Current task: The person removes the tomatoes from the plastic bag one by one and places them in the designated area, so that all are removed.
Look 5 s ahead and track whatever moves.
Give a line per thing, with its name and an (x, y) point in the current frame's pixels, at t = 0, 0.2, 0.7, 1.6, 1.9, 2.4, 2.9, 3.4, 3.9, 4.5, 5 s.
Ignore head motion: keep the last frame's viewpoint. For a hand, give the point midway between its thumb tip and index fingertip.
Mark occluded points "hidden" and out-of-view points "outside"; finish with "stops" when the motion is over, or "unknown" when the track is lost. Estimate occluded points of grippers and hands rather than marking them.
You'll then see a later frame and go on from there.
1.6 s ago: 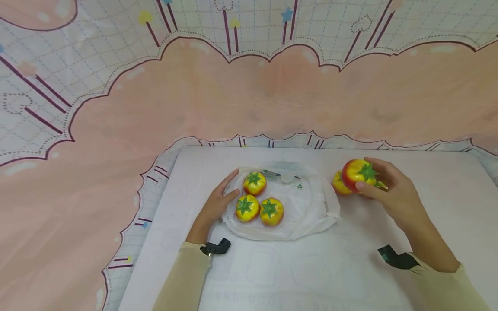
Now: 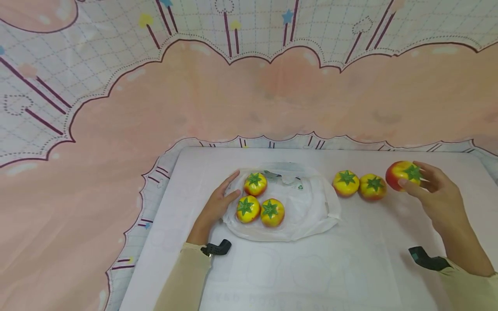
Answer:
yellow-red tomato: (403, 176) (404, 178) (405, 182) (403, 187) stops
right hand: (402, 167) (403, 169) (405, 173) (402, 179) stops

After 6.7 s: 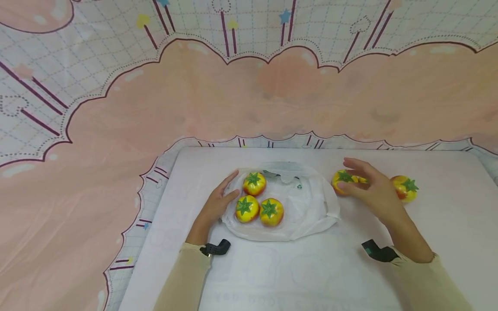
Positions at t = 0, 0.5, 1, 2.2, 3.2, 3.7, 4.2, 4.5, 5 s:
yellow-red tomato: (272, 213) (272, 213) (272, 213) (272, 213) (271, 212) (272, 211) (274, 208) (277, 205) (281, 203)
right hand: (336, 169) (316, 174) (293, 184) (267, 204) (263, 211) (264, 209) (267, 206) (270, 203) (274, 201)

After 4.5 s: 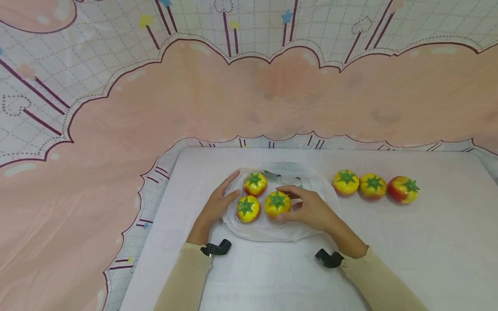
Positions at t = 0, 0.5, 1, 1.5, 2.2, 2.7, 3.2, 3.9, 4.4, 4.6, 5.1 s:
yellow-red tomato: (278, 206) (282, 203) (288, 202) (293, 201) (299, 200) (306, 198) (313, 196) (325, 196) (337, 196) (342, 196) (349, 200)
right hand: (271, 203) (275, 201) (282, 199) (286, 199) (293, 197) (300, 195) (308, 192) (321, 191) (332, 190) (337, 191) (347, 195)

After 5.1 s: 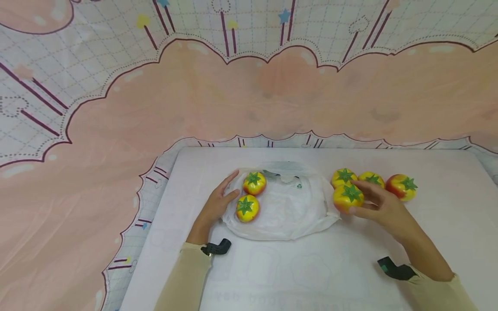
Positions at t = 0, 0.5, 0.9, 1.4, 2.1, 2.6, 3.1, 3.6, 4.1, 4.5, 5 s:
yellow-red tomato: (348, 199) (356, 203) (356, 208) (353, 209) (353, 212) (354, 213) (353, 210) (351, 210) stops
right hand: (346, 194) (353, 198) (352, 204) stops

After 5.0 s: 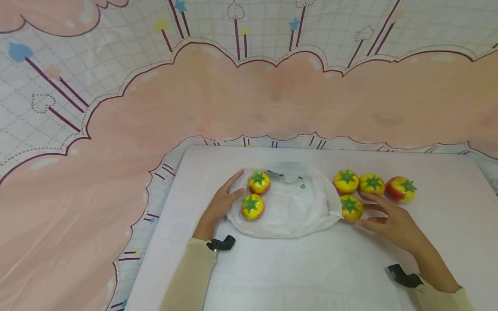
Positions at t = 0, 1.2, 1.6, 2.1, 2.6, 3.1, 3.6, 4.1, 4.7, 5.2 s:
yellow-red tomato: (252, 206) (252, 206) (252, 206) (252, 206) (252, 206) (253, 207) (253, 208) (253, 208) (258, 206) (270, 199)
right hand: (353, 207) (306, 187) (287, 191) (268, 197) (253, 203) (248, 205) (246, 206) (245, 206) (251, 205) (265, 197)

